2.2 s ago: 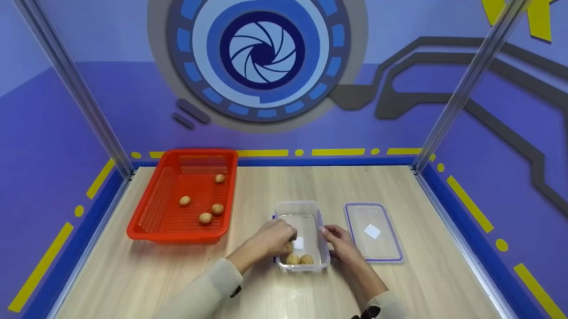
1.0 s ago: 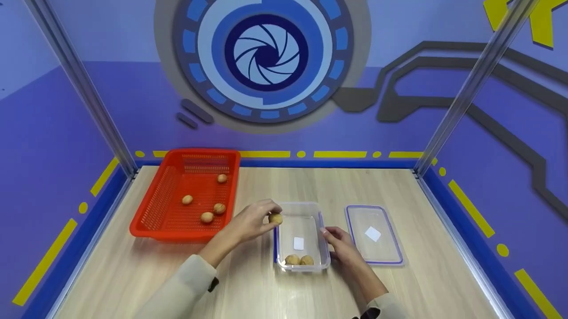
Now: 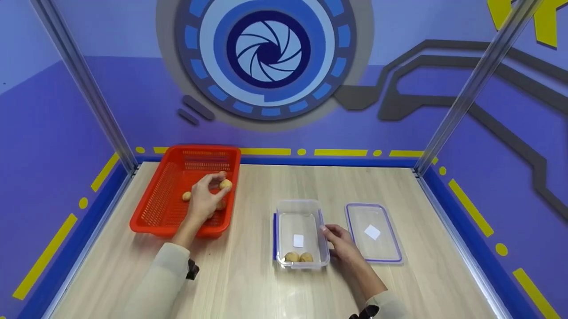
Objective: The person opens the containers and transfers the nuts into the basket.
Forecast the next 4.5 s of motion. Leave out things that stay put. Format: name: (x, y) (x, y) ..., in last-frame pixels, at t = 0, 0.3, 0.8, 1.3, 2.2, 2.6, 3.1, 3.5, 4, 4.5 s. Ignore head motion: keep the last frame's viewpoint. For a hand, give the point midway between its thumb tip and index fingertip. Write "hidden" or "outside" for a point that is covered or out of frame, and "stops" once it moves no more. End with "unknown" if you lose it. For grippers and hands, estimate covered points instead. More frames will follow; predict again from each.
left hand: (231, 185) (227, 185) (227, 186) (228, 187) (268, 192) (289, 222) (298, 241) (301, 249) (300, 254) (300, 255)

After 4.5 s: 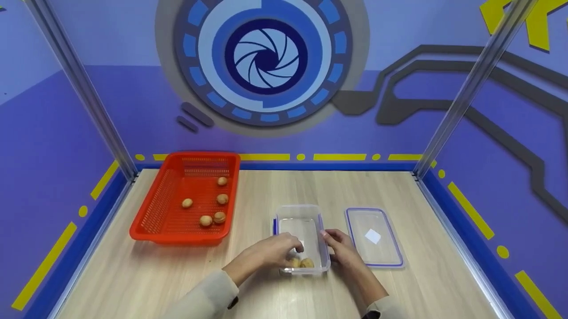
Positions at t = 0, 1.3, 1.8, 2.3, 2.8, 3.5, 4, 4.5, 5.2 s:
walnut: (295, 262) (293, 262) (295, 261) (296, 253) (277, 235) (250, 211) (225, 198) (216, 198) (216, 199)
left hand: (301, 261) (299, 263) (301, 262) (301, 255) (285, 238) (258, 213) (233, 199) (221, 199) (222, 200)

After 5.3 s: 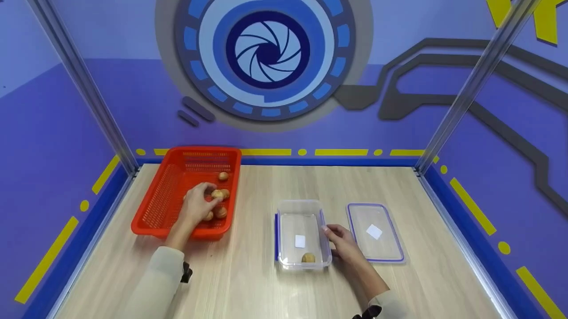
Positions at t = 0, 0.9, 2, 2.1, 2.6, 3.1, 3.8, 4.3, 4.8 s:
left hand: (223, 195) (251, 192) (309, 236) (311, 239) (314, 252) (313, 256) stops

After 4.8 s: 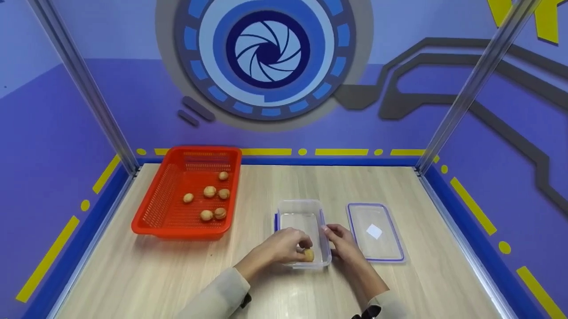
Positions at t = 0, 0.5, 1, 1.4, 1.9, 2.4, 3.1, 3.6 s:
walnut: (307, 255) (297, 233) (269, 207) (246, 189) (225, 179) (215, 184) (214, 188) (215, 189)
left hand: (312, 255) (303, 235) (274, 210) (250, 191) (230, 182) (219, 186) stops

